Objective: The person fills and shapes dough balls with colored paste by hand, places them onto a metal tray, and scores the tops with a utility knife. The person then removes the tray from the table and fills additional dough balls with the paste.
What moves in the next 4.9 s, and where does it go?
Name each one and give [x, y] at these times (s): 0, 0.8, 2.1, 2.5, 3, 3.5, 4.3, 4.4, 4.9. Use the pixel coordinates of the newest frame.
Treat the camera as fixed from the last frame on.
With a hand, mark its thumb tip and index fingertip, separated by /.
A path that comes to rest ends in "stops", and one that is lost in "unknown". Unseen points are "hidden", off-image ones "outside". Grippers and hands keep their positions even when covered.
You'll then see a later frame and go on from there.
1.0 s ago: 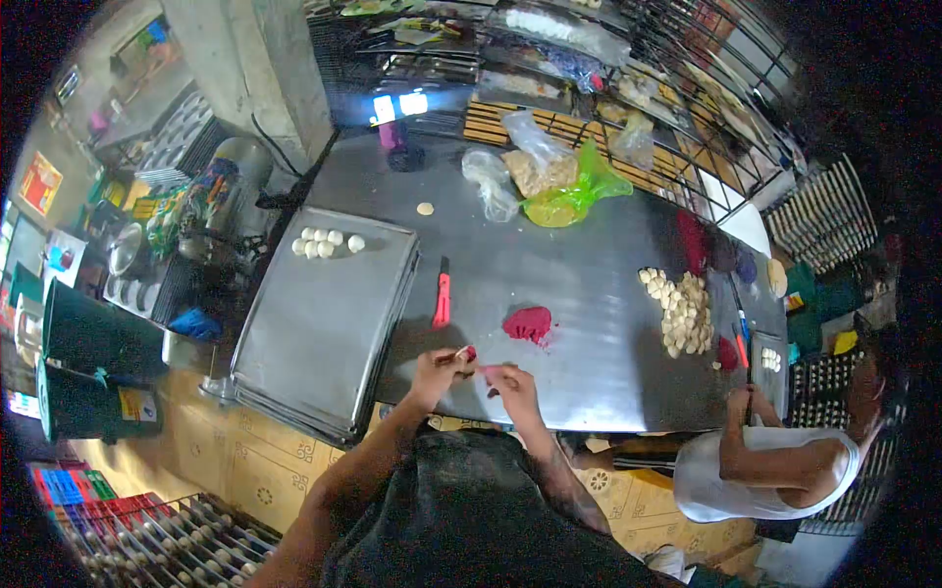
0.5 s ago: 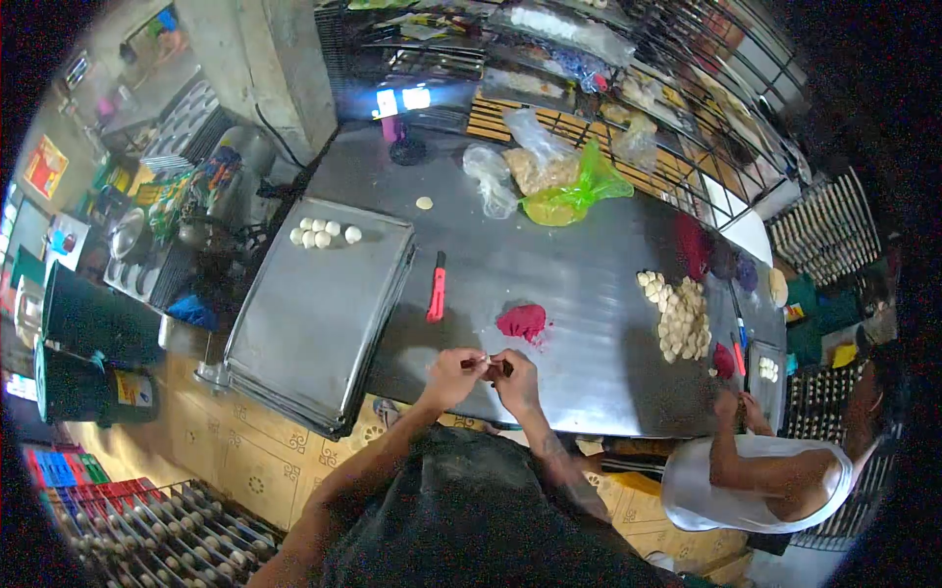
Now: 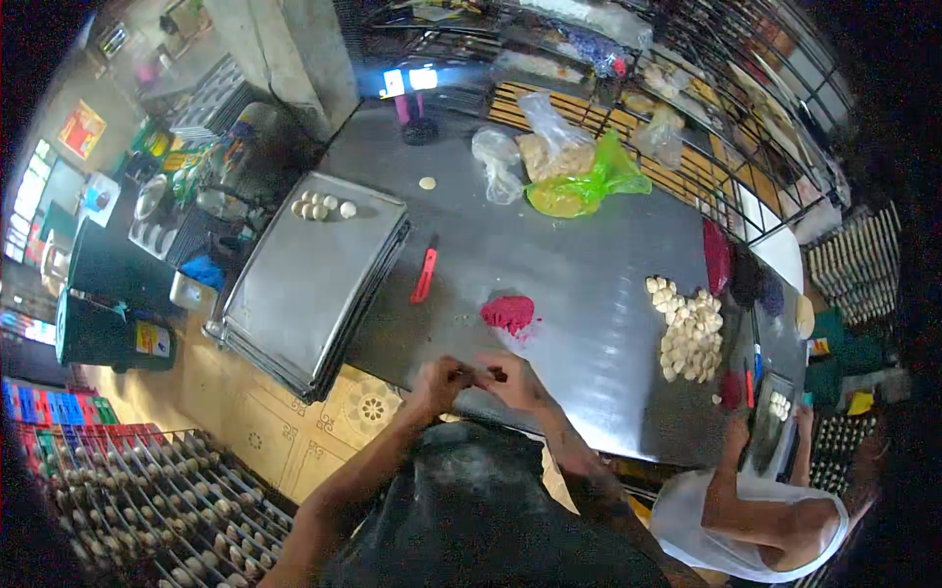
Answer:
filled dough ball: [473, 376] [387, 289] [339, 219] stops
small pale dough piece: hidden hidden hidden hidden hidden hidden hidden [662, 298] [638, 310]
left hand: [469, 377]/[470, 368] [375, 278]/[384, 275] [410, 351]/[413, 344] [399, 319]/[399, 319] [349, 281]/[356, 281] [298, 250]/[308, 251] [378, 276]/[385, 277] [401, 294]/[406, 293] [472, 347]/[476, 340]
right hand: [485, 373]/[482, 365] [388, 281]/[391, 277] [640, 313]/[653, 305] [554, 288]/[559, 280] [415, 100]/[454, 78] [401, 85]/[429, 55] [625, 270]/[640, 259] [653, 294]/[667, 283] [633, 317]/[633, 313]

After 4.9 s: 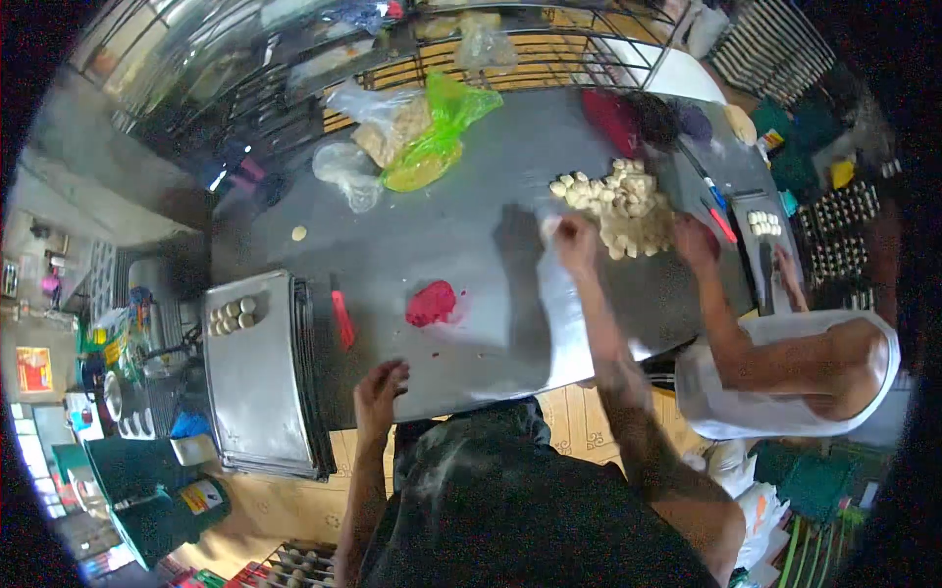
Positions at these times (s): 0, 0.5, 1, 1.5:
small pale dough piece: [551, 228] [353, 392] [382, 401] [402, 388]
left hand: [399, 371]/[401, 360] [358, 398]/[360, 387] [389, 406]/[387, 401] [403, 385]/[409, 387]
right hand: [549, 237]/[547, 233] [460, 289]/[456, 274] [454, 293]/[447, 285] [456, 337]/[454, 330]

